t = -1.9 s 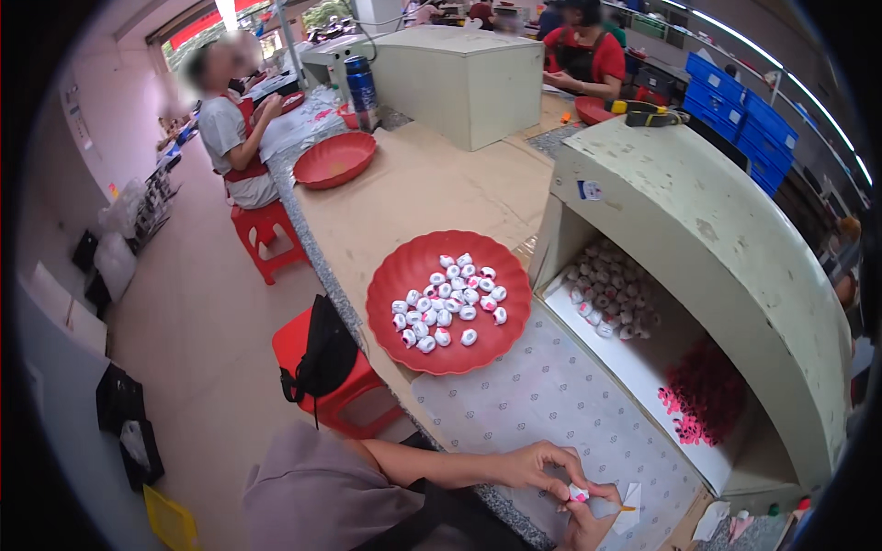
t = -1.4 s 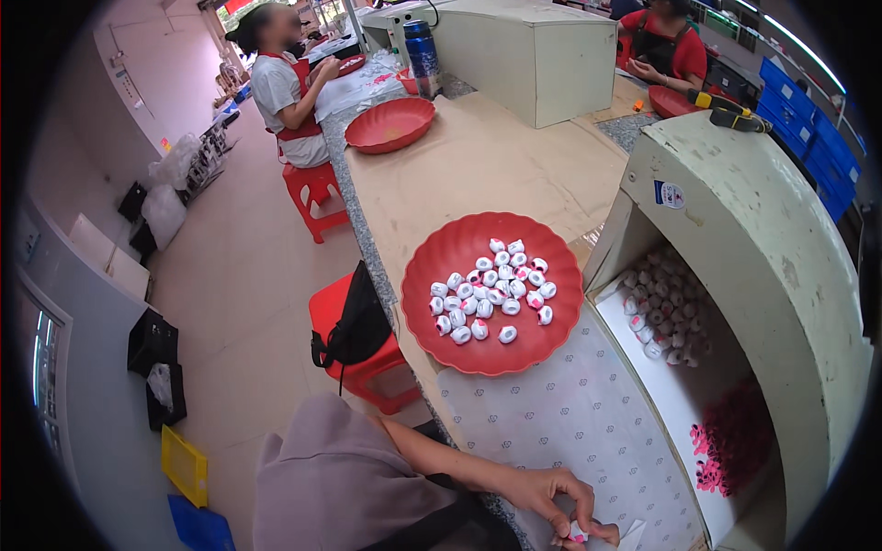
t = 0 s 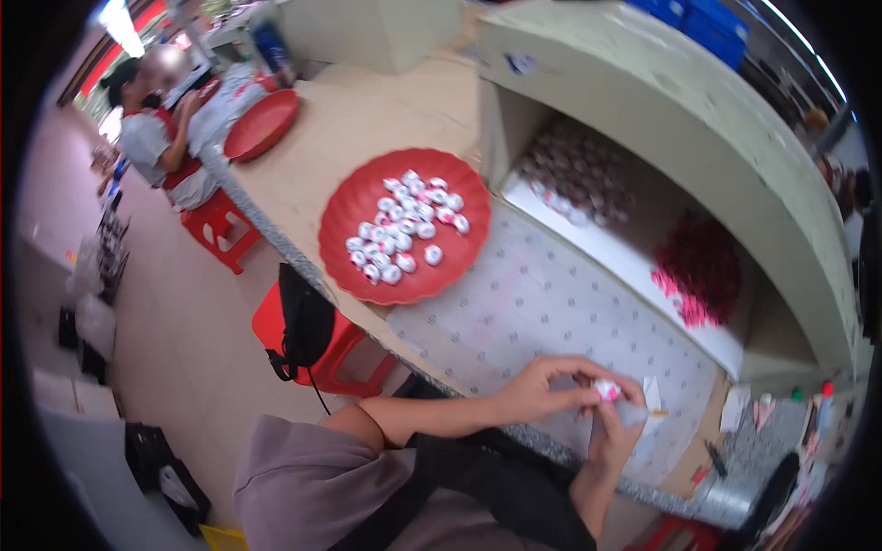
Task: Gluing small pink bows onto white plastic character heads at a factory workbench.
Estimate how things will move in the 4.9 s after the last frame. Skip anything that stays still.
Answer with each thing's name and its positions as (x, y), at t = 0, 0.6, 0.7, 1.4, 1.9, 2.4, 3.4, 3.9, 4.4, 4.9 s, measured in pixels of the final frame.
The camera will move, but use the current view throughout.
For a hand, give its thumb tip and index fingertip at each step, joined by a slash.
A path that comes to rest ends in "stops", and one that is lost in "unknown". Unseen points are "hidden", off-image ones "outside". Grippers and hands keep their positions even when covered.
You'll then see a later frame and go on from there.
translucent glue bottle with orange needle tip: (627, 415) (630, 414) (628, 415) (629, 412) (625, 412) (627, 431) (635, 410) (632, 416) (640, 421) (674, 428)
white plastic character head: (606, 390) (594, 388) (590, 390) (588, 394) (583, 390) (596, 413) hidden hidden hidden (452, 226)
white plastic character head: hidden hidden hidden hidden hidden hidden hidden hidden (607, 276) (607, 359)
left hand: (593, 397)/(609, 383) (588, 398)/(605, 375) (584, 399)/(600, 376) (584, 401)/(599, 381) (584, 400)/(599, 383) (587, 421)/(603, 405) (481, 252)/(483, 215) (586, 226)/(590, 219) (608, 293)/(613, 277) (600, 374)/(613, 341)
right hand: (602, 400)/(612, 377) (599, 401)/(610, 375) (596, 403)/(605, 376) (598, 404)/(607, 379) (596, 405)/(605, 380) (588, 425)/(605, 406) (610, 393)/(633, 368) (605, 401)/(624, 380) (631, 405)/(653, 380) (663, 435)/(688, 397)

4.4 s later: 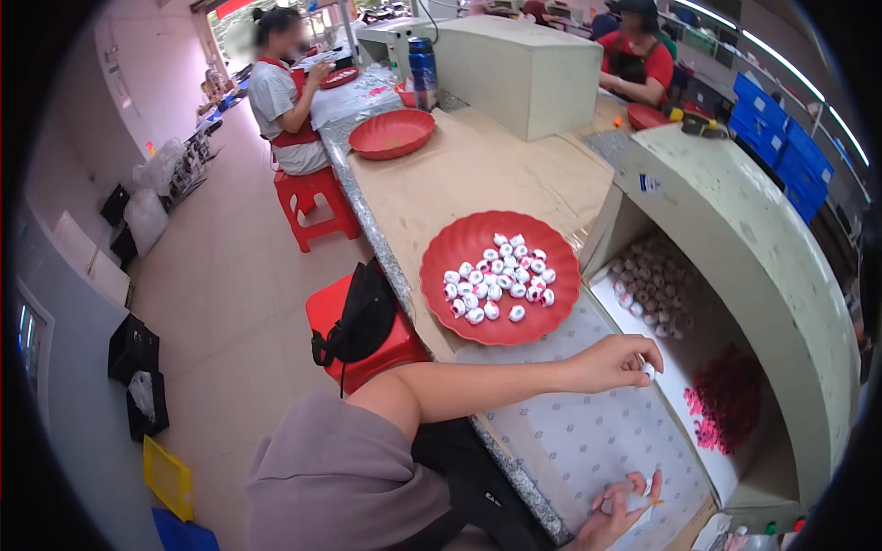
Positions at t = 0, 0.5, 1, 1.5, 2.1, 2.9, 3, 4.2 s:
translucent glue bottle with orange needle tip: (634, 503) (663, 513) (653, 537) (632, 526) (631, 529) (629, 530) (629, 530) (704, 394)
white plastic character head: (648, 369) (626, 438) (614, 459) (616, 462) (617, 463) (615, 468) (614, 469) (597, 401)
left hand: (644, 383)/(652, 371) (617, 448)/(635, 425) (601, 472)/(622, 442) (603, 475)/(624, 447) (604, 475)/(626, 450) (603, 481)/(626, 457) (603, 481)/(626, 458) (589, 418)/(602, 387)
right hand: (631, 486)/(656, 470) (652, 516)/(682, 490) (641, 545)/(676, 539) (597, 526)/(650, 532) (610, 532)/(647, 537) (604, 531)/(646, 539) (597, 529)/(644, 537) (694, 396)/(707, 390)

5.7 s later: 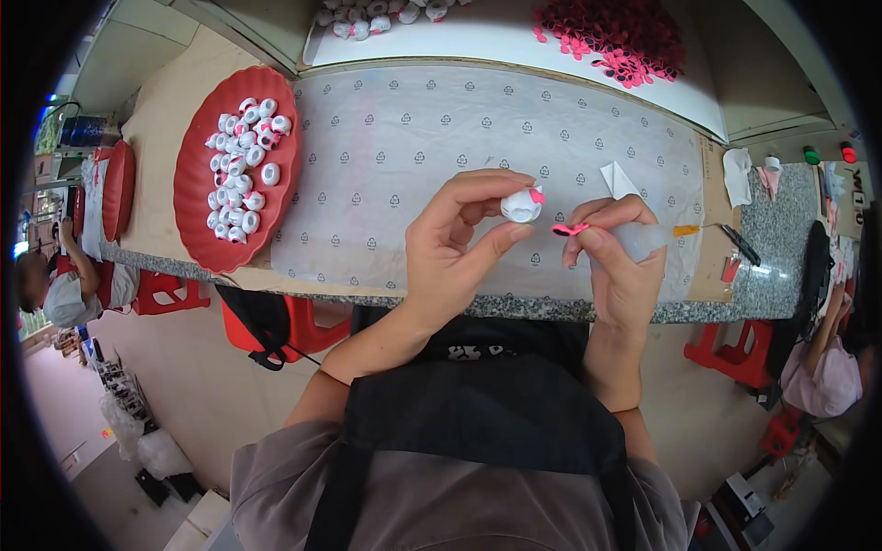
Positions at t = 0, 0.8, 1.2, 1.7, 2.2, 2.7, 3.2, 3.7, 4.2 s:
translucent glue bottle with orange needle tip: (639, 240) (600, 239) (589, 249) (601, 246) (594, 240) (598, 256) (553, 247) (604, 229) (630, 237)
white plastic character head: (521, 205) (516, 216) (525, 235) (534, 233) (530, 225) (533, 250) (448, 217) (255, 169) (255, 169)
small pink plastic bow piece: (569, 229) (517, 230) (534, 248) (532, 247) (528, 238) hidden hidden hidden hidden
left hand: (524, 230)/(514, 181) (521, 246)/(516, 198) (516, 260)/(520, 217) (518, 259)/(529, 218) (520, 248)/(526, 209) (529, 275)/(534, 240) (445, 225)/(441, 197) (434, 14)/outside outside
right hand: (580, 230)/(593, 222) (537, 235)/(560, 218) (523, 266)/(536, 211) (539, 256)/(541, 214) (535, 250)/(537, 206) (547, 272)/(559, 231) (512, 249)/(514, 190) (581, 242)/(600, 171) (629, 256)/(634, 212)

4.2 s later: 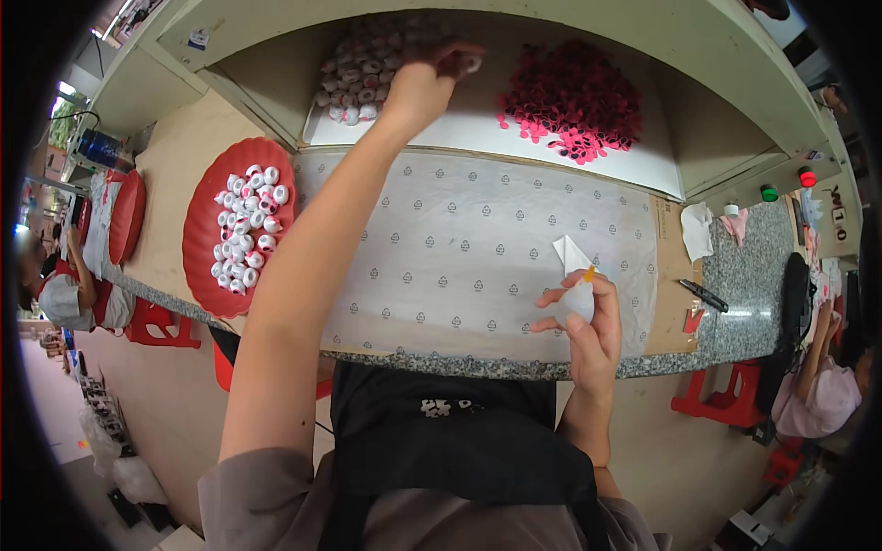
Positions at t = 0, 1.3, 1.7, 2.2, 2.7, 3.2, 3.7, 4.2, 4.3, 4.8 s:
translucent glue bottle with orange needle tip: (577, 302) (538, 373) (537, 373) (542, 375) (536, 380) (542, 370) (556, 146) (529, 166) (531, 172) (543, 289)
white plastic character head: (470, 62) (458, 281) (462, 284) (462, 286) (465, 294) (468, 289) (415, 260) (366, 233) (374, 231) (454, 263)
small pink plastic bow piece: hidden hidden hidden hidden hidden hidden hidden (514, 136) (517, 143) (478, 289)
left hand: (473, 76)/(482, 66) (458, 309)/(449, 257) (462, 310)/(453, 262) (461, 312)/(455, 263) (469, 319)/(461, 273) (469, 308)/(464, 275) unknown
right hand: (575, 318)/(582, 280) (492, 400)/(558, 369) (494, 397)/(559, 366) (493, 395)/(560, 370) (486, 401)/(551, 374) (494, 388)/(558, 358) (538, 156)/(545, 136) (532, 170)/(522, 146) (534, 168)/(525, 149) (488, 294)/(503, 282)

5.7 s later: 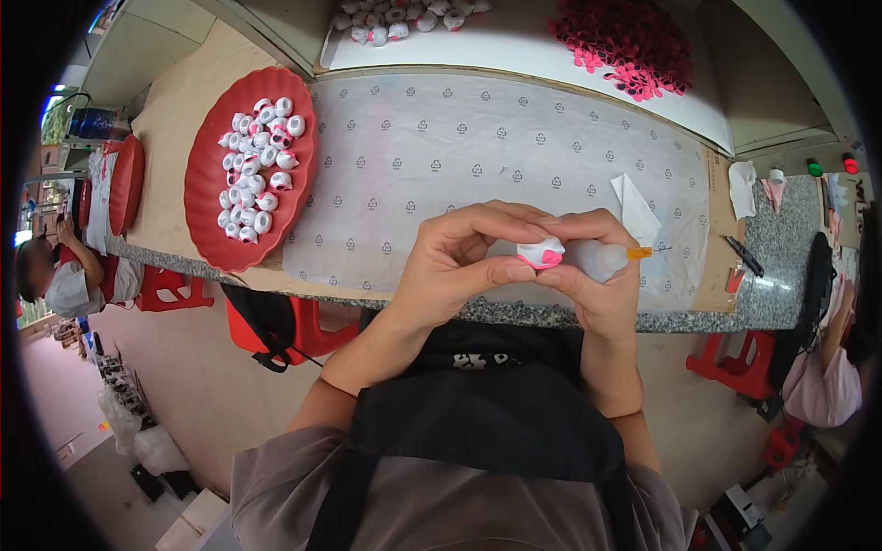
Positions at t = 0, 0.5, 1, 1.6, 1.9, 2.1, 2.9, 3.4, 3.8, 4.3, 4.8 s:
translucent glue bottle with orange needle tip: (598, 258) (604, 260) (613, 283) (594, 226) (605, 232) (592, 240) (585, 243) (605, 239) (641, 235) (682, 290) (622, 326)
white plastic character head: (540, 251) (546, 241) (557, 276) hidden hidden hidden hidden hidden hidden hidden hidden
white plastic character head: hidden hidden hidden hidden hidden hidden (506, 20) (517, 40) (517, 174) (526, 223) (520, 226)
white plastic character head: hidden hidden hidden hidden hidden hidden (456, 47) (465, 99) stops
small pink plastic bow piece: (537, 263) (541, 252) (567, 286) hidden hidden hidden hidden hidden hidden hidden hidden
left hand: (525, 275)/(534, 234) (527, 263)/(540, 225) (542, 305)/(551, 266) (312, 122)/(284, 82) outside outside (504, 32)/(508, 16) (511, 45)/(520, 29) (503, 160)/(534, 162) (525, 249)/(527, 194) (524, 254)/(517, 194)
right hand: (537, 273)/(553, 221) (542, 261)/(551, 220) (565, 299)/(584, 251) (541, 240)/(574, 155) (556, 235)/(574, 173) (550, 243)/(557, 198) (542, 246)/(544, 209) (579, 255)/(601, 205) (631, 252)/(643, 184) (676, 317)/(712, 264) (563, 352)/(649, 320)

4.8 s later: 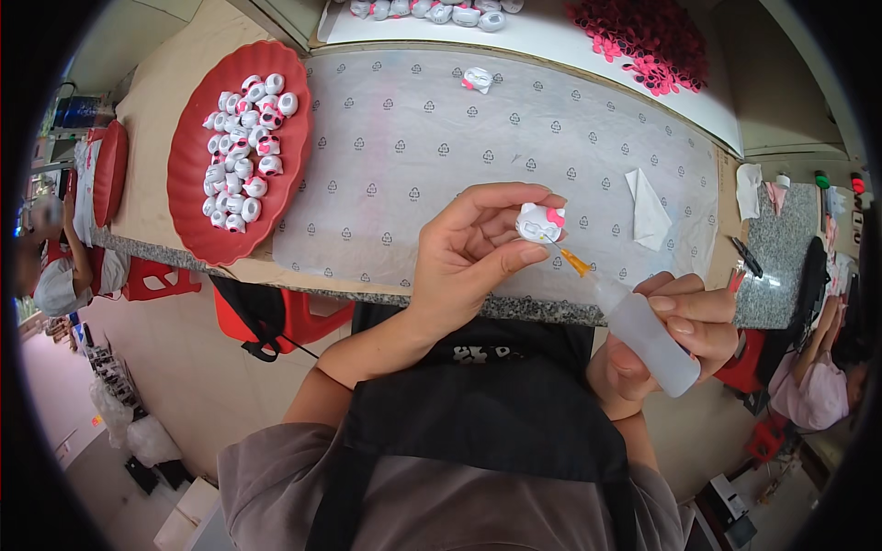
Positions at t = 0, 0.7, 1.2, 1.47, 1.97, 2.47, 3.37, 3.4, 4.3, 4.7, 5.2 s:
translucent glue bottle with orange needle tip: (646, 337) (648, 343) (645, 344) (637, 339) (649, 309) (640, 67) (655, 110) (654, 119) (644, 197) (634, 141) (642, 144)
white plastic character head: (539, 223) (542, 228) (547, 231) (540, 229) (532, 215) (484, 160) (483, 130) (486, 129) (547, 179) (541, 110) (514, 99)
small pink plastic bow piece: hidden hidden hidden hidden hidden hidden (631, 72) (633, 73) (583, 183) (573, 121) (574, 132)
left hand: (542, 253)/(535, 188) (542, 257)/(538, 194) (545, 262)/(548, 202) (541, 256)/(548, 207) (532, 237)/(535, 189) (487, 188)/(480, 138) (490, 158)/(483, 104) (495, 158)/(489, 102) (545, 214)/(556, 138) (541, 138)/(549, 87) (521, 127)/(521, 71)
right hand: (584, 361)/(674, 332) (588, 358)/(681, 337) (600, 369)/(672, 340) (590, 367)/(669, 335) (602, 324)/(683, 294) (631, 74)/(625, 45) (620, 90)/(623, 81) (617, 100)/(618, 88) (588, 170)/(599, 168) (578, 125)/(585, 123) (585, 130)/(594, 125)

